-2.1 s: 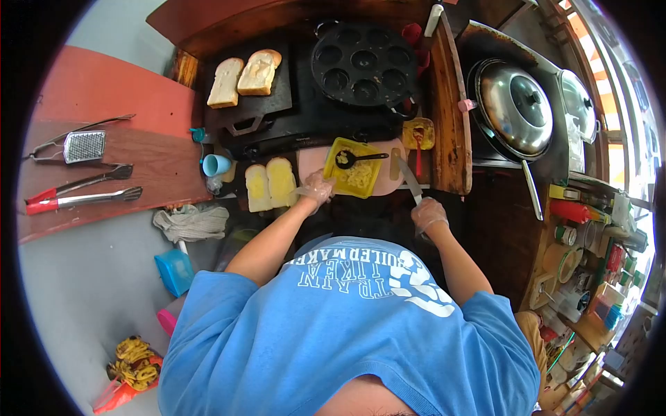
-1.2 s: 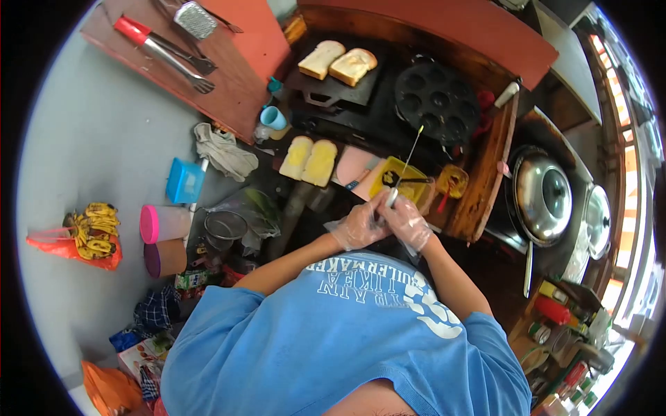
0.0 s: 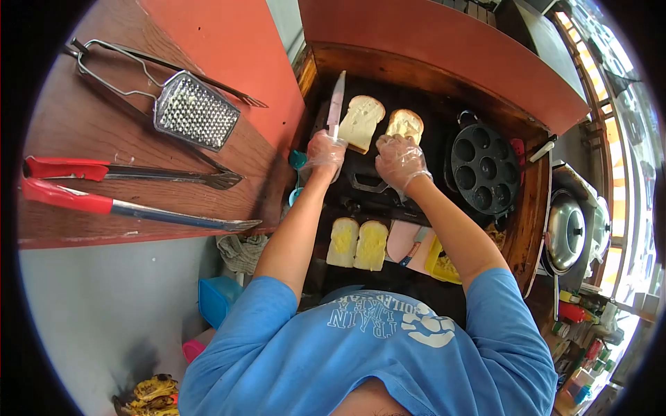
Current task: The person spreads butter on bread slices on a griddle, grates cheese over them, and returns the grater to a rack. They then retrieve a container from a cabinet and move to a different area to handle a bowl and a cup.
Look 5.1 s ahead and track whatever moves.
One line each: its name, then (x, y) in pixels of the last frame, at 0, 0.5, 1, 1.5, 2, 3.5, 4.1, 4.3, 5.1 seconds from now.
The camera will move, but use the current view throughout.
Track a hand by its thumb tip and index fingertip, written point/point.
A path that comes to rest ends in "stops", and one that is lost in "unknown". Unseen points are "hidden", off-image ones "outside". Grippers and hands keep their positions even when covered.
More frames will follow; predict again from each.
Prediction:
white-handled knife: (335, 110) (342, 105) (329, 112) (338, 119) (341, 126) hidden hidden (352, 112) (352, 156)
thick split bread slice: (361, 123) (365, 115) (355, 117) (350, 120) (342, 122) (359, 101) stops
thick split bread slice: (404, 128) (410, 133) (410, 133) (410, 133) (410, 133) (410, 133) (410, 133) (404, 133) (412, 144)
left hand: (344, 137)/(330, 134) (344, 134)/(339, 135) (335, 141)/(332, 146) (336, 143)/(327, 142) (337, 144)/(331, 141) (353, 120)/(352, 118) (358, 130)/(354, 126) (345, 139)/(343, 129) (341, 180)/(342, 164)
right hand: (383, 154)/(384, 148) (358, 135)/(377, 133) (342, 144)/(348, 126) (353, 161)/(351, 143) (361, 127)/(367, 130) (381, 112)/(384, 112) (389, 112)/(391, 113) (411, 124)/(417, 120) (409, 166)/(435, 149)

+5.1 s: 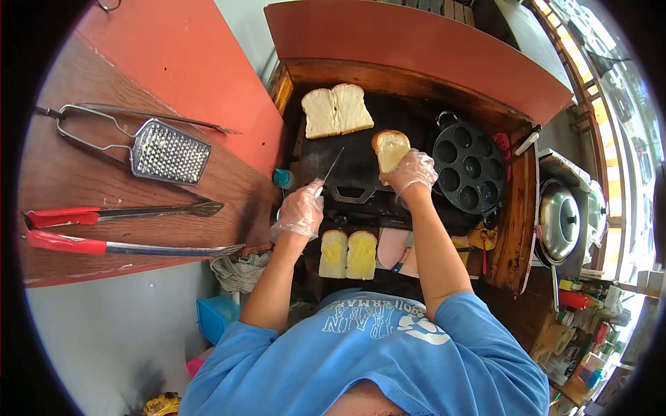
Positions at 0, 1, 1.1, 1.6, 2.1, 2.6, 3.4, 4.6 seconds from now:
white-handled knife: (330, 172) (367, 168) (367, 166) hidden hidden hidden hidden hidden
thick split bread slice: (391, 152) (371, 155) (371, 154) (363, 150) (366, 150) (370, 153) (369, 158) (374, 160)
left hand: (321, 196)/(321, 180) (368, 204)/(360, 183) (370, 203)/(361, 183) (370, 185)/(366, 184) (368, 186)/(367, 183) (371, 184)/(371, 185) (373, 195)/(371, 192) (368, 210)/(363, 197)
right hand: (389, 175)/(414, 155) (378, 179)/(385, 159) (381, 175)/(389, 155) (378, 169)/(387, 159) (385, 172)/(390, 167) (384, 170)/(392, 164) (390, 178)/(392, 169) (395, 181)/(396, 177)

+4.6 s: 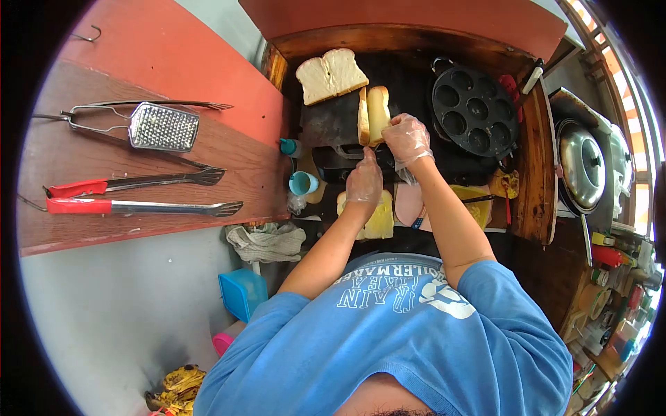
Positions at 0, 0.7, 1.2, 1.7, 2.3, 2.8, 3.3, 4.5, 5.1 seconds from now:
white-handled knife: hidden hidden (344, 120) (382, 198) (415, 214) (536, 218) (525, 223) (569, 237) (569, 231)
thick split bread slice: (374, 114) (369, 112) (361, 117) stops
red plastic spoon: (508, 205) (508, 205) (508, 205) (508, 205) (508, 205) (508, 205) hidden (493, 182) (491, 179)
left hand: (372, 162)/(365, 150) (369, 142)/(365, 138) (344, 138)/(338, 129) (359, 212)/(369, 203) (402, 238)/(406, 221) (528, 240)/(527, 212) (513, 219)/(512, 207) (494, 192)/(492, 187) (493, 176)/(488, 175)
right hand: (392, 127)/(394, 124) (391, 126)/(396, 122) (398, 126)/(404, 116) (451, 170)/(450, 163) (497, 255)/(497, 249) (496, 250)/(499, 231) (510, 268)/(513, 262) (550, 282)/(553, 272) (554, 279)/(556, 267)

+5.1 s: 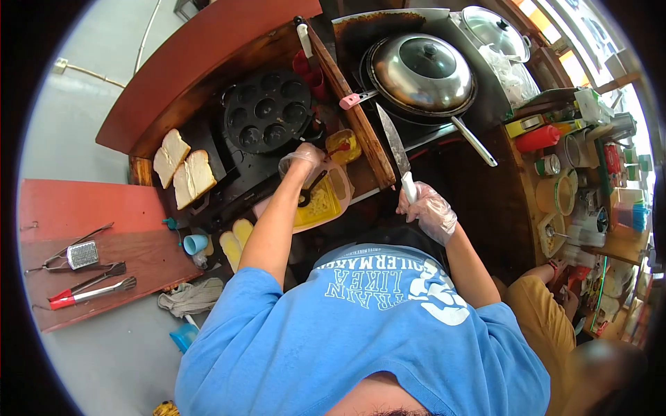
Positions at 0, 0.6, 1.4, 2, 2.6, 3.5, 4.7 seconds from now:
white-handled knife: (398, 152) (296, 151) (225, 202) (226, 207) (231, 211) (219, 190) (222, 193)
red plastic spoon: (333, 152) (212, 182) (171, 164) (163, 160) (175, 164) (185, 171) (186, 173)
left hand: (323, 150)/(321, 152) (203, 198)/(210, 195) (160, 182)/(163, 175) (151, 176)/(154, 168) (159, 178)/(163, 171) (168, 184)/(173, 178) (169, 187)/(175, 181)
right hand: (413, 216)/(409, 200) (334, 194)/(333, 190) (239, 219)/(252, 215) (241, 225)/(252, 222) (245, 229)/(257, 224) (233, 199)/(246, 196) (236, 201)/(249, 196)

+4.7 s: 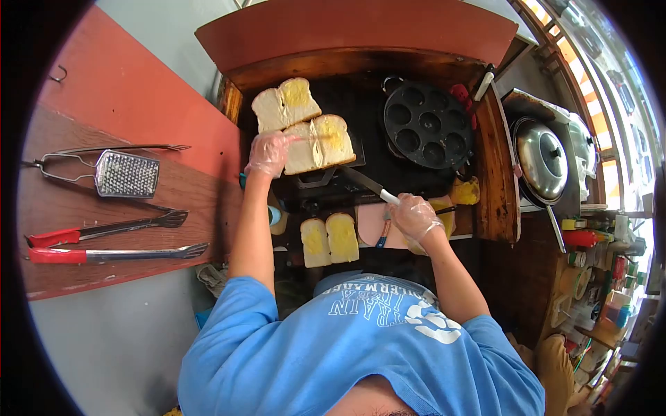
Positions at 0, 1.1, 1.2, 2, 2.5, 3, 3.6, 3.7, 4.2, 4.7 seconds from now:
white-handled knife: (370, 185) (376, 179) (375, 178) (378, 178) (376, 178) (375, 179) (390, 215) (390, 224) (382, 234) (378, 228)
red plastic spoon: (312, 136) (318, 127) (324, 144) (322, 152) (292, 126) (290, 123) (288, 123) (283, 122) (293, 120) (277, 116)
left hand: (287, 141)/(297, 138) (296, 131)/(300, 131) (299, 147)/(307, 146) (295, 149)/(303, 148) (271, 133)/(274, 132) (274, 135)/(274, 131) (272, 135)/(273, 133) (270, 135)/(270, 133) (279, 131)/(278, 132) (269, 130)/(267, 131)
right hand: (393, 203)/(401, 203) (399, 197)/(406, 198) (400, 194)/(407, 195) (402, 199)/(405, 200) (399, 197)/(406, 199) (396, 198)/(402, 200) (406, 239)/(418, 245) (404, 247)/(415, 253) (391, 258)/(402, 258) (385, 251)/(396, 252)

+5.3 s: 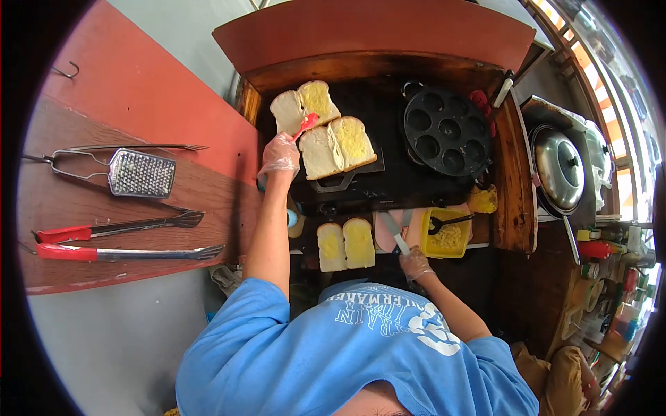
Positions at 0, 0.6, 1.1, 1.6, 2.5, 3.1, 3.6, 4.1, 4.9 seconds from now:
red plastic spoon: (304, 127) (362, 123) (366, 126) (351, 123) (296, 114) (366, 130) (493, 206) (491, 202) (434, 182)
left hand: (292, 137)/(291, 139) (342, 129)/(341, 129) (349, 121)/(344, 125) (331, 137)/(336, 133) (284, 130)/(284, 128) (347, 151)/(348, 148) (487, 210)/(482, 210) (485, 207)/(483, 204) (416, 202)/(416, 195)
right hand: (399, 253)/(407, 251) (402, 251)/(404, 247) (404, 252)/(404, 252) (419, 269)/(420, 266) (447, 284)/(446, 282) (454, 295)/(452, 295) (471, 300)/(468, 298) (482, 299)/(480, 297) (488, 295)/(485, 289)

